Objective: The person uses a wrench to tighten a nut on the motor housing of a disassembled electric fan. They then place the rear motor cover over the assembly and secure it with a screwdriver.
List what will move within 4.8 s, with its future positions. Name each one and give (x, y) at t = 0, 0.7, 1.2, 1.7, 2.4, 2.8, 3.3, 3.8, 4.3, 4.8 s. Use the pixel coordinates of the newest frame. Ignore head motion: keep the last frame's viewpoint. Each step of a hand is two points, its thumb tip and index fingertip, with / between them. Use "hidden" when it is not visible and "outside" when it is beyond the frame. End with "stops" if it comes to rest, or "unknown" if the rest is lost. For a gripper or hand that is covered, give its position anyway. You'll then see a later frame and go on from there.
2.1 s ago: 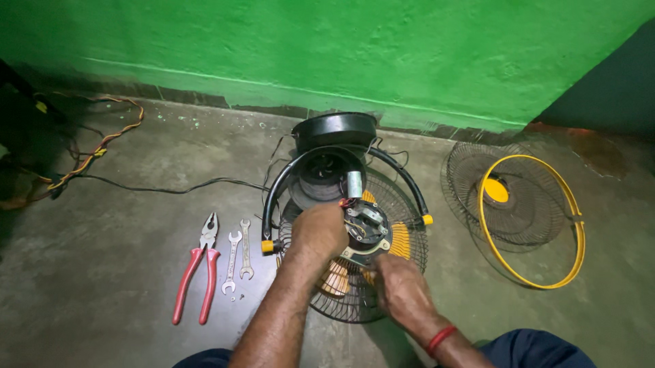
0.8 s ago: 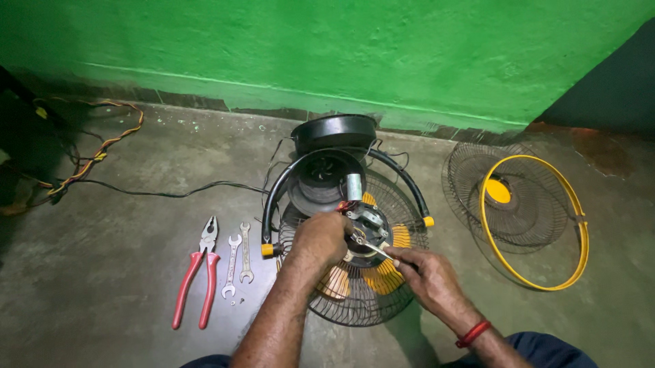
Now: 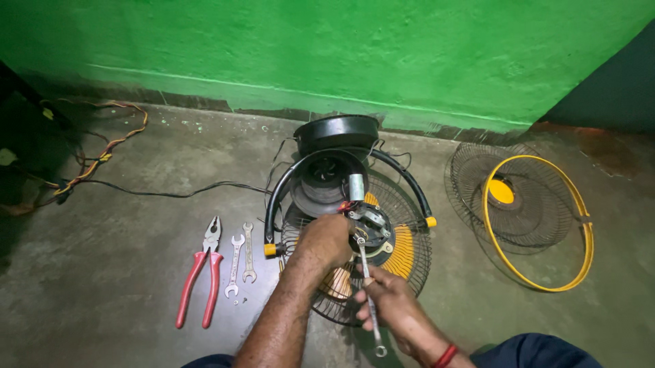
long silver ring wrench: (370, 296) (365, 298) (368, 298) (401, 249) (398, 269) (398, 258) (401, 257) (401, 264) (358, 296) (394, 274)
left hand: (343, 253)/(352, 236) (334, 249)/(342, 235) (334, 251)/(340, 235) (380, 260)/(366, 273) (350, 251)/(357, 244) (337, 243)/(344, 229) (338, 247)/(343, 233) stops
right hand: (366, 281)/(360, 270) (365, 283)/(357, 290) (365, 284)/(357, 286) (409, 243)/(402, 242) (398, 271)/(391, 276) (404, 265)/(394, 250) (406, 261)/(394, 248) (402, 268)/(391, 260) (360, 286)/(346, 288) (396, 276)/(386, 273)

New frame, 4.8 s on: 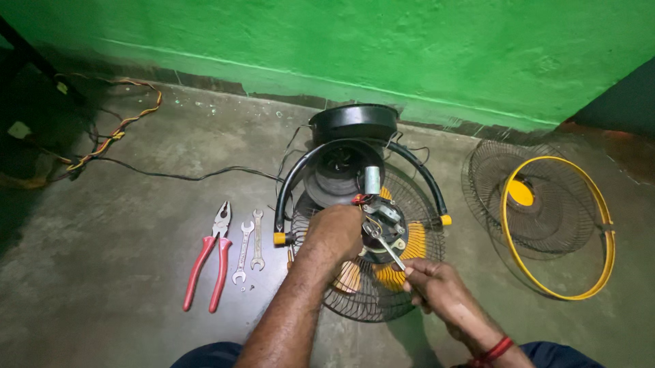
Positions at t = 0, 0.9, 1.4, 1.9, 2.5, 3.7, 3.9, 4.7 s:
long silver ring wrench: (407, 271) (391, 293) (389, 279) (410, 268) (363, 289) (392, 291) (384, 290) (430, 220)
left hand: (350, 242)/(355, 229) (350, 240)/(353, 229) (350, 241)/(354, 230) (350, 241)/(353, 231) (349, 241)/(352, 231) (350, 239)/(352, 230) (348, 234)/(352, 226) (355, 229)/(356, 225)
right hand: (409, 273)/(398, 269) (388, 278)/(381, 283) (387, 276)/(377, 281) (409, 268)/(404, 276) (367, 275)/(357, 280) (388, 280)/(383, 285) (380, 275)/(374, 282) (426, 216)/(425, 225)

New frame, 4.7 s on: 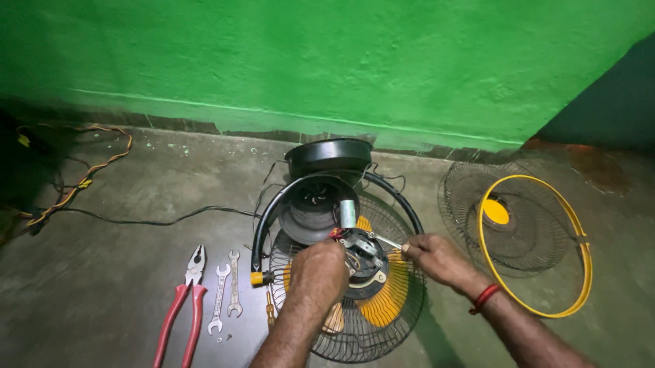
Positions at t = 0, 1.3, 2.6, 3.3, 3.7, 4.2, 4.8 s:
long silver ring wrench: (409, 250) (400, 260) (403, 259) (408, 229) (407, 242) (405, 255) (408, 237)
right hand: (405, 248)/(406, 256) (399, 258)/(393, 264) (402, 257)/(397, 268) (402, 228)/(412, 239) (402, 239)/(412, 252) (405, 253)/(403, 269) (403, 236)/(418, 249)

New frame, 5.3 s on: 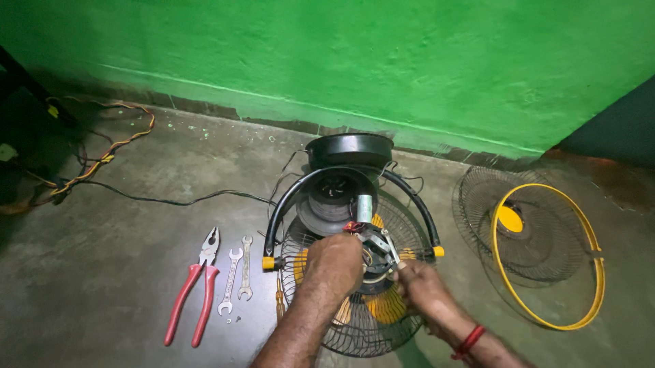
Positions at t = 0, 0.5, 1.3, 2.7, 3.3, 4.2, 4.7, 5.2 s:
long silver ring wrench: (400, 267) (422, 242) (418, 249) (383, 317) (373, 318) (352, 318) (406, 287) (425, 260)
left hand: (348, 267)/(350, 260) (351, 267)/(351, 258) (350, 265)/(350, 258) (341, 269)/(343, 261) (340, 268)/(343, 258) (349, 261)/(356, 247) (348, 269)/(354, 251) (363, 272)/(351, 226)
right hand: (403, 267)/(399, 281) (418, 240)/(422, 252) (413, 249)/(416, 251) (379, 308)/(373, 318) (373, 303)/(364, 313) (355, 302)/(345, 310) (408, 284)/(400, 297) (423, 259)/(423, 274)

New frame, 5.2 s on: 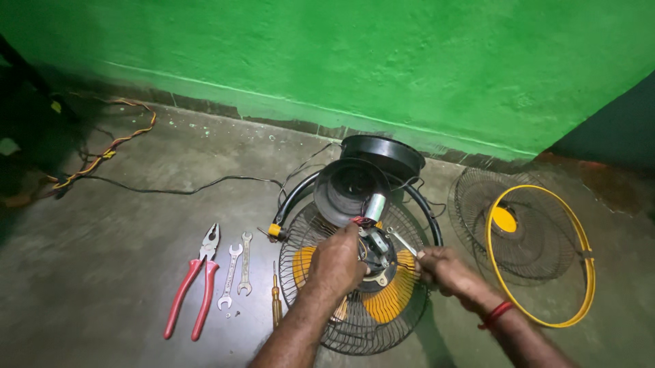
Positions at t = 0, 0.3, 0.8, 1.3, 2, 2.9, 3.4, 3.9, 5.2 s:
long silver ring wrench: (422, 258) (425, 262) (429, 248) (404, 271) (384, 306) (384, 309) (399, 298) (389, 323) (397, 312)
left hand: (362, 268)/(351, 223) (368, 271)/(348, 222) (372, 271)/(353, 232) (372, 272)/(354, 236) (360, 270)/(361, 232) (355, 282)/(356, 224) (370, 291)/(348, 237) (367, 319)/(347, 239) (368, 312)/(350, 235)
right hand: (420, 256)/(420, 271) (425, 260)/(425, 274) (429, 247)/(433, 263) (404, 272)/(400, 282) (383, 297)/(378, 312) (382, 295)/(376, 310) (397, 294)/(396, 310) (386, 310)/(381, 319) (395, 300)/(389, 313)

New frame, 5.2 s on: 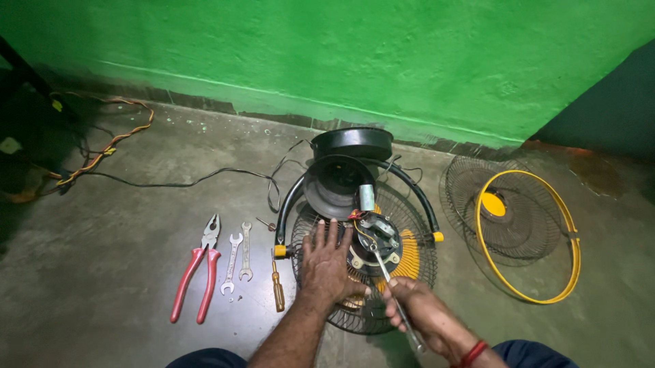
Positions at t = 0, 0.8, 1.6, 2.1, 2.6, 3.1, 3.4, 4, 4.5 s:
long silver ring wrench: (395, 296) (370, 304) (327, 245) (290, 247) (248, 249) (265, 252) (267, 250) (270, 245) (270, 245)
black round rear motor cover: (339, 187) (339, 187) (339, 187) (339, 187) (339, 187) (339, 187) (339, 187) (351, 176) (350, 175)
left hand: (368, 297)/(347, 224) (368, 292)/(349, 223) (325, 245)/(330, 232) (296, 244)/(290, 240) (253, 245)/(249, 244) (268, 239)/(261, 232) (294, 221)/(287, 216) (318, 199)/(299, 173) (323, 195)/(308, 180)
right hand: (393, 285)/(388, 297) (371, 290)/(365, 296) (334, 232)/(328, 228) (307, 243)/(299, 239) (312, 270)/(308, 267) (339, 267)/(336, 262) (386, 248)/(382, 241) (385, 204)/(386, 192) (371, 198)/(383, 183)

